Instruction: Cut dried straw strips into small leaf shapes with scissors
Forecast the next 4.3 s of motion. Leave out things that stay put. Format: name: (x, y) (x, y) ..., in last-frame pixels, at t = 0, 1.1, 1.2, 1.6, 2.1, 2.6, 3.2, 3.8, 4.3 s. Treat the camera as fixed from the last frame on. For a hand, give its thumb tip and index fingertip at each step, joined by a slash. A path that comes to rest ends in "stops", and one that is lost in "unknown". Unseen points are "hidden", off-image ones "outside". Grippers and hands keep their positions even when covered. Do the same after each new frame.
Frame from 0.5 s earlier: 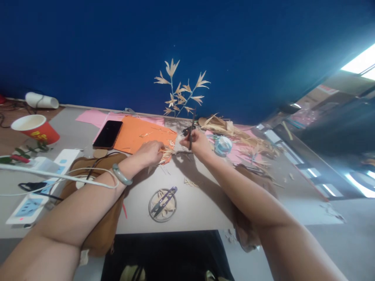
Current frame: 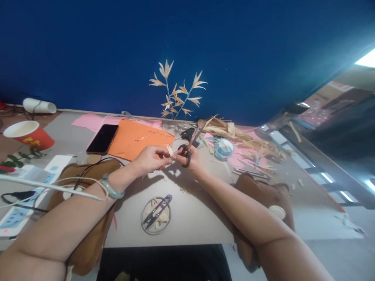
black-handled scissors: (190, 145) (185, 145) (184, 141) (196, 144) (182, 165) (181, 165) (180, 165) stops
left hand: (173, 160)/(172, 160) (171, 150)/(167, 152) (169, 148)/(166, 150) (170, 148)/(165, 149) (173, 151)/(169, 153) (173, 152)/(170, 154) (173, 151)/(169, 154) (170, 148)/(164, 147) (170, 148)/(164, 147)
right hand: (172, 155)/(179, 153) (168, 157)/(178, 154) (168, 155)/(178, 151) (183, 150)/(190, 155) (175, 177)/(184, 177) (176, 177)/(187, 177) (174, 177)/(186, 178) (176, 177)/(182, 179) (174, 179)/(182, 180)

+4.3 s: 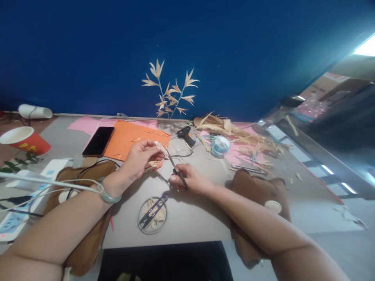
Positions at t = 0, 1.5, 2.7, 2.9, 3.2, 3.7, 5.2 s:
black-handled scissors: (174, 166) (174, 165) (173, 167) (173, 166) (173, 166) (186, 156) (174, 167)
left hand: (163, 147)/(157, 147) (167, 153)/(164, 155) (161, 146)/(157, 147) (162, 146)/(158, 147) (162, 145)/(159, 147) (169, 157)/(166, 155) (166, 150)/(161, 152)
right hand: (168, 178)/(177, 179) (168, 179)/(179, 178) (167, 179)/(176, 180) (166, 179)/(176, 179) (166, 179)/(178, 178) (171, 171)/(180, 167) (167, 180)/(179, 177)

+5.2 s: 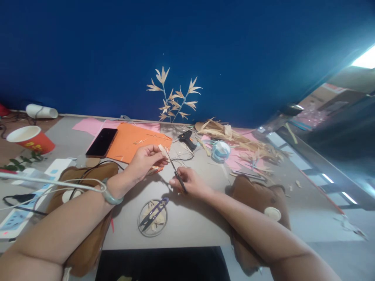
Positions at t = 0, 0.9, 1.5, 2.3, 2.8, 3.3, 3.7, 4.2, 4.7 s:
black-handled scissors: (175, 170) (175, 169) (176, 171) (180, 166) (189, 160) (193, 163) (178, 167) (176, 169) (175, 170)
small dried straw piece: (163, 150) (162, 148) (166, 154) (166, 153) (169, 162) (171, 167) (165, 153) stops
left hand: (168, 153)/(163, 155) (166, 152)/(163, 155) (169, 159)/(169, 165) (169, 157)/(165, 158) (172, 163)/(169, 167) (175, 171)/(170, 174) (169, 155)/(164, 158) stops
right hand: (168, 183)/(180, 180) (169, 178)/(180, 181) (170, 182)/(181, 182) (172, 176)/(182, 177) (175, 173)/(183, 171) (175, 174)/(182, 171) (171, 179)/(181, 177) (170, 183)/(182, 182) (169, 184)/(182, 183)

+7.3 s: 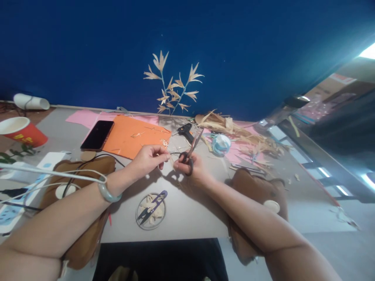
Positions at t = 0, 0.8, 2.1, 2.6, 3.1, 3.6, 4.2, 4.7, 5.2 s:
black-handled scissors: (191, 151) (199, 143) (191, 148) (192, 148) (194, 153) (190, 161) (200, 144) (184, 157) (204, 144)
small dried straw piece: (171, 156) hidden (165, 146) (173, 154) (175, 154) (175, 165) hidden hidden hidden
left hand: (171, 156)/(168, 158) (154, 204)/(154, 207) (159, 147)/(163, 148) (173, 150)/(169, 146) (175, 153)/(172, 150) (179, 163)/(175, 165) (165, 184)/(161, 181) (151, 209)/(150, 210) (148, 206)/(149, 208)
right hand: (174, 164)/(181, 160) (184, 152)/(191, 151) (178, 158)/(184, 157) (174, 160)/(182, 157) (177, 160)/(182, 158) (180, 161)/(183, 161) (194, 153)/(198, 150) (193, 165)/(191, 164) (207, 156)/(209, 153)

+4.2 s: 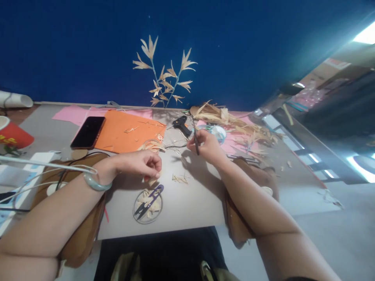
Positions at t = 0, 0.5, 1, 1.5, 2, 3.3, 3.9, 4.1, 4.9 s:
black-handled scissors: (195, 137) (180, 151) (199, 136) (189, 142) (159, 205) (168, 187) (172, 181) (170, 180) (181, 155)
left hand: (161, 178)/(157, 176) (147, 204)/(146, 205) (144, 201)/(145, 203) (145, 203)/(144, 201) (139, 186)/(138, 186) (137, 193)/(137, 191) (138, 193)/(137, 191) (140, 189)/(140, 187) (167, 160)/(163, 161)
right hand: (189, 146)/(193, 142) (189, 158)/(187, 157) (203, 148)/(205, 145) (193, 150)/(194, 148) (159, 190)/(159, 191) (163, 193)/(167, 184) (165, 197)/(171, 185) (162, 191)/(168, 182) (164, 170)/(172, 162)

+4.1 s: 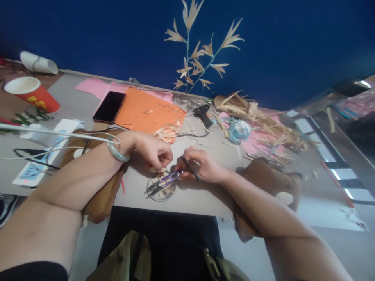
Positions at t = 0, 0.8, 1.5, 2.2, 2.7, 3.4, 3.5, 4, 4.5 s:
black-handled scissors: (189, 166) (205, 143) (192, 145) stops
small dried straw piece: hidden (184, 145) (185, 126) (184, 126) (183, 124) (179, 118) stops
left hand: (158, 170)/(158, 168) (189, 146)/(183, 147) (189, 129)/(183, 131) (186, 130)/(182, 134) (187, 130)/(182, 134) (184, 117)/(176, 121) stops
right hand: (180, 176)/(186, 168) (185, 155)/(193, 149) (184, 155)/(196, 155) (185, 157)/(196, 157) (185, 155)/(197, 158) (185, 154)/(192, 157) (185, 153)/(192, 158) (182, 153)/(192, 157) (182, 152)/(192, 159)

